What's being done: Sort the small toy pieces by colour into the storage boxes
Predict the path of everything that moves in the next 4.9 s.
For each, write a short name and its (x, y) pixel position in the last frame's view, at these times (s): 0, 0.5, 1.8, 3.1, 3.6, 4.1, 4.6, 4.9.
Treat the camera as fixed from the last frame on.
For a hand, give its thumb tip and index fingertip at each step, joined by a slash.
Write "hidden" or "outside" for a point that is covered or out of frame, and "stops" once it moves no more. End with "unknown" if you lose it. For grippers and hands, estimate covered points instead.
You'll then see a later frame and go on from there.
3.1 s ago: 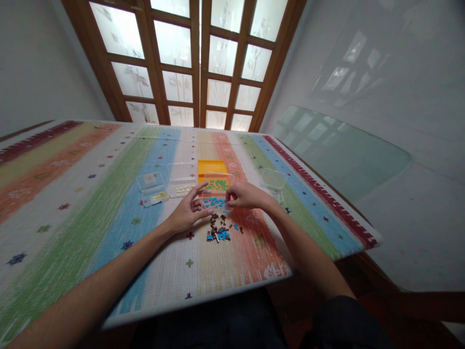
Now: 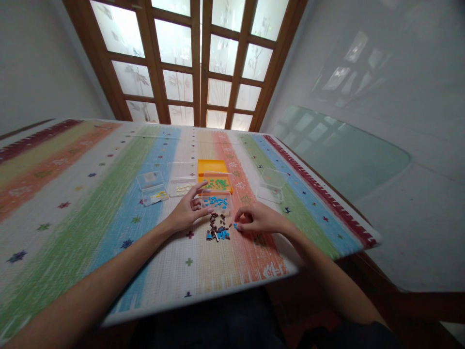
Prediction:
small blue toy piece: (236, 226) (236, 226) (234, 221) (232, 219) (233, 219) (223, 201) (216, 203) (211, 204)
right hand: (239, 228)/(236, 225) (239, 226)/(235, 226) (239, 223)/(233, 223) (236, 222)/(233, 221) (236, 221)/(234, 219) (226, 205)/(223, 203) (218, 206)/(216, 206) (212, 208)/(211, 209)

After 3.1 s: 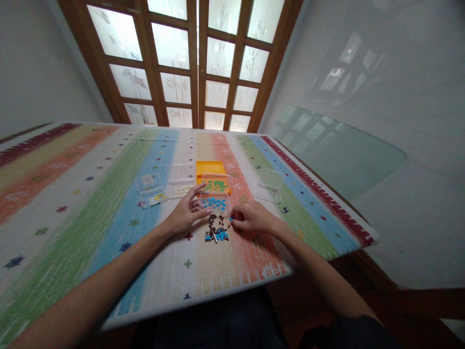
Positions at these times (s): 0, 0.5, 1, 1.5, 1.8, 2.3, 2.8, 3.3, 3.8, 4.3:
small blue toy piece: (231, 220) (232, 220) (222, 203) (215, 204) (210, 206) hidden hidden hidden hidden hidden
right hand: (235, 222)/(232, 222) (234, 222)/(233, 220) (225, 206)/(222, 204) (216, 208)/(215, 207) (211, 209)/(210, 211) (218, 202)/(212, 204) (220, 201)/(216, 203) (220, 201)/(216, 202) (220, 200)/(217, 203) (230, 225)/(227, 227)

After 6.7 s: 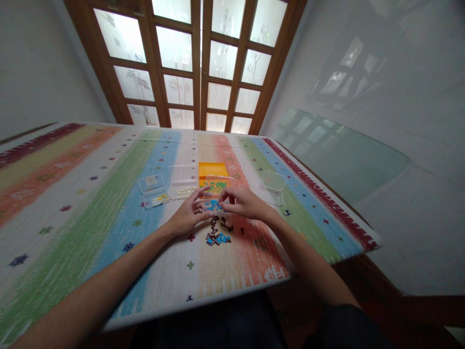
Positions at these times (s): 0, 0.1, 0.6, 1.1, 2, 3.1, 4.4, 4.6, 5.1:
small blue toy piece: (227, 239) (227, 239) (227, 239) (227, 239) (225, 238) (231, 228) hidden hidden hidden
small blue toy piece: hidden hidden hidden hidden hidden (222, 239) (222, 239) (222, 239) (222, 229)
right hand: (221, 205)/(221, 206) (220, 205)/(220, 205) (222, 209)/(219, 212) (221, 208)/(215, 212) (229, 240)/(227, 237) (232, 229)/(232, 230) (222, 220)/(222, 222) (226, 242)/(227, 237) (225, 231)/(222, 228)

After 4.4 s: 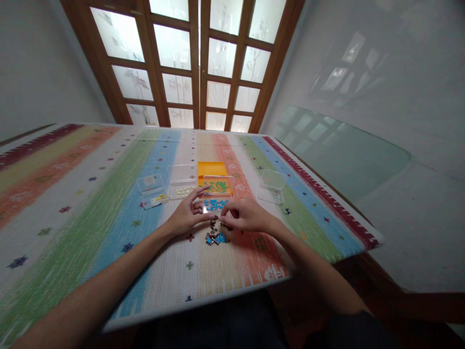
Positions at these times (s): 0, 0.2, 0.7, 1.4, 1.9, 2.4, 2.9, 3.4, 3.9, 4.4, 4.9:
small blue toy piece: (222, 238) (222, 238) (222, 229) (206, 207) hidden hidden hidden hidden hidden hidden hidden
small blue toy piece: hidden hidden hidden (220, 237) (220, 237) (220, 237) (220, 236) (229, 204) (229, 204) (230, 204) hidden
right hand: (222, 219)/(222, 221) (226, 241)/(226, 237) (224, 231)/(221, 228) (209, 209)/(205, 211) (221, 211)/(218, 211) (225, 240)/(220, 239) (224, 241)/(221, 241) (232, 207)/(230, 204) (231, 205)/(228, 203) (233, 204)/(229, 203) (234, 206)/(227, 207)

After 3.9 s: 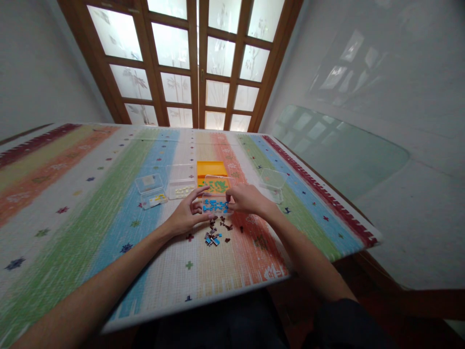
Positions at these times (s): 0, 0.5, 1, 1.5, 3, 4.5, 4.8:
right hand: (230, 205)/(227, 202) (232, 203)/(228, 203) (234, 205)/(226, 206) (236, 207)/(228, 206) (223, 229)/(220, 230) (231, 203)/(223, 201) (225, 227)/(221, 229)

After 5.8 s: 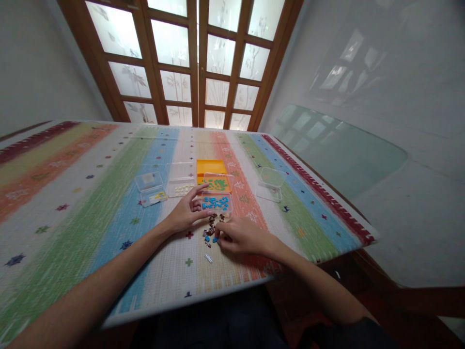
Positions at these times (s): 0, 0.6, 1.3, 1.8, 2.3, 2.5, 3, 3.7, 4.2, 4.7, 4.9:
small blue toy piece: (215, 239) (224, 243) (222, 207) (219, 199) hidden hidden hidden hidden hidden hidden hidden
small blue toy piece: (206, 238) (206, 238) (206, 238) (206, 238) (206, 238) (207, 238) (210, 235) (216, 204) (215, 205) hidden hidden
right hand: (222, 239)/(216, 239) (228, 244)/(222, 245) (224, 211)/(221, 211) (221, 198)/(218, 199) (219, 216)/(213, 217) (211, 238)/(209, 241) (212, 236)/(211, 239) (221, 206)/(216, 207) (222, 204)/(216, 208) (228, 207)/(223, 212) (226, 210)/(220, 212)

